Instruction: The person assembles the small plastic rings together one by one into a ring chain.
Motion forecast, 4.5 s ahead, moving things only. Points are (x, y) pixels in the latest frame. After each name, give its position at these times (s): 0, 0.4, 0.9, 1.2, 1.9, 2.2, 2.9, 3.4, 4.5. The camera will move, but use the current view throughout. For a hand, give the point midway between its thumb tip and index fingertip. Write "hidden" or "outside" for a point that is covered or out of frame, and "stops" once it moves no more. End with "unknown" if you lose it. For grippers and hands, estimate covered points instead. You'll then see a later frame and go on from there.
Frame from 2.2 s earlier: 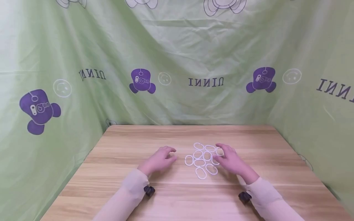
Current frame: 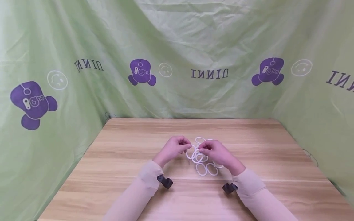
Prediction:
white plastic ring: (191, 153) (194, 155) (195, 154) (195, 154) (195, 149) (198, 149) (192, 151) (192, 152) (193, 154)
white plastic ring: (197, 156) (196, 157) (197, 157) (197, 156) (199, 148) (200, 145) (196, 144) (196, 145) (198, 147)
right hand: (200, 151) (198, 152) (199, 151) (199, 150) (202, 143) (203, 141) (210, 144) (220, 158) (221, 159)

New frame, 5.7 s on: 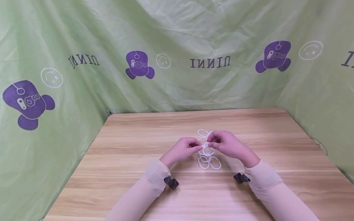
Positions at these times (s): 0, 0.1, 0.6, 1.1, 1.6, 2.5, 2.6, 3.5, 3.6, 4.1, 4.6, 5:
white plastic ring: (205, 157) (205, 157) (205, 157) (204, 161) (205, 149) (197, 150) stops
white plastic ring: (204, 149) (204, 149) (205, 150) (206, 152) (205, 144) (199, 141) stops
white plastic ring: (209, 149) (209, 150) (210, 151) (209, 147) (210, 141) (201, 133) (201, 134) (200, 135) stops
white plastic ring: (212, 143) (212, 143) (212, 143) (212, 143) (212, 143) (212, 143) (212, 143) (210, 151) (211, 151) (213, 153) (215, 156) (213, 152)
left hand: (202, 149) (202, 149) (203, 150) (206, 154) (203, 146) (195, 136) stops
right hand: (209, 145) (209, 145) (209, 145) (209, 143) (210, 135) (214, 139) (214, 140) (215, 150) (217, 152) (215, 150) (219, 152) (215, 148)

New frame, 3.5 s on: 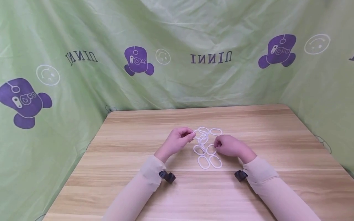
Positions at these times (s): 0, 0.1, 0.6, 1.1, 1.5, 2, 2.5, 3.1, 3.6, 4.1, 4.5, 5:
white plastic ring: (198, 149) (197, 149) (198, 150) (198, 150) (198, 150) (199, 149) (199, 151) (201, 152) (205, 161) (204, 161) (199, 157) (187, 148)
white plastic ring: (201, 141) (201, 141) (200, 141) (201, 141) (201, 141) (201, 141) (203, 146) (204, 147) (207, 152) (203, 150) (197, 147) (186, 141)
white plastic ring: (200, 134) (200, 134) (199, 134) (200, 135) (201, 135) (201, 136) (203, 139) (203, 140) (206, 144) (204, 142) (198, 139) (188, 135)
white plastic ring: (211, 149) (212, 149) (213, 152) (216, 154) (213, 151) (212, 146) (210, 141) (211, 143) (209, 141) (206, 138) (200, 134) (192, 128)
left hand: (195, 136) (195, 136) (194, 135) (195, 136) (196, 136) (196, 137) (199, 140) (200, 142) (202, 144) (202, 141) (194, 134) (187, 128)
right hand: (216, 148) (218, 150) (216, 149) (220, 151) (216, 147) (214, 141) (214, 137) (213, 137) (211, 135) (209, 134) (208, 138) (206, 149)

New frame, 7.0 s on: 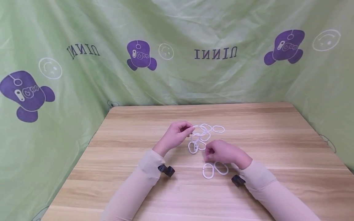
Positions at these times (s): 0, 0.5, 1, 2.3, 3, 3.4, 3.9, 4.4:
white plastic ring: (196, 145) (196, 145) (197, 145) (198, 146) (199, 150) (199, 150) (202, 151) (200, 155)
white plastic ring: (196, 136) (197, 137) (197, 138) (202, 143) (202, 145) (203, 146) (205, 148) (203, 149)
white plastic ring: (199, 130) (199, 131) (199, 132) (203, 138) (203, 139) (204, 139) (206, 143) (205, 142)
white plastic ring: (208, 171) (208, 171) (208, 172) (207, 138) (210, 140) (210, 141) (210, 141) (207, 138)
left hand: (194, 130) (195, 130) (196, 131) (200, 136) (201, 139) stops
right hand: (207, 160) (210, 170) (208, 167) (211, 136) (212, 134) (212, 134) (212, 135) (211, 132)

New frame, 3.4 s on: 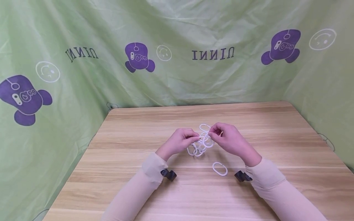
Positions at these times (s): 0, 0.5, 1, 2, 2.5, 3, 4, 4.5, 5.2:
white plastic ring: (208, 141) (208, 141) (206, 138) (204, 134) (204, 135) (204, 136) (205, 137) (205, 137) (205, 140)
white plastic ring: (220, 169) (220, 169) (220, 169) (220, 169) (220, 169) (220, 168) (217, 165) (217, 157) (214, 143)
right hand: (210, 135) (210, 136) (209, 132) (211, 141) (221, 160) (220, 161) (221, 160) (217, 153) (214, 140)

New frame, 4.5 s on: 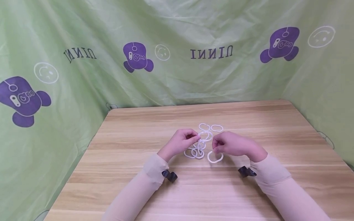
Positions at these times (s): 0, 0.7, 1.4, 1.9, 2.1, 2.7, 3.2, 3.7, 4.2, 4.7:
white plastic ring: (197, 153) (198, 154) (198, 154) (202, 154) (202, 154) (203, 156) (202, 156) (201, 155) (202, 154) (185, 147)
white plastic ring: (200, 149) hidden hidden hidden hidden hidden hidden hidden hidden (186, 139)
white plastic ring: (201, 143) hidden hidden hidden hidden hidden hidden hidden hidden (186, 132)
white plastic ring: (204, 136) (204, 139) (204, 143) (205, 145) (204, 145) (208, 148) (205, 143) (203, 139) (200, 135) (187, 125)
white plastic ring: (215, 157) (212, 143) (212, 144) (212, 146) (213, 146) (213, 139) (210, 137) (205, 135) (197, 127) (184, 117)
left hand: (200, 139) (202, 141) (204, 143) (205, 144) (205, 144) (207, 146) (204, 142) (200, 137) (192, 128) (179, 119)
right hand: (216, 152) (213, 139) (212, 140) (211, 142) (211, 140) (213, 133) (210, 131) (210, 131) (212, 140) (206, 145)

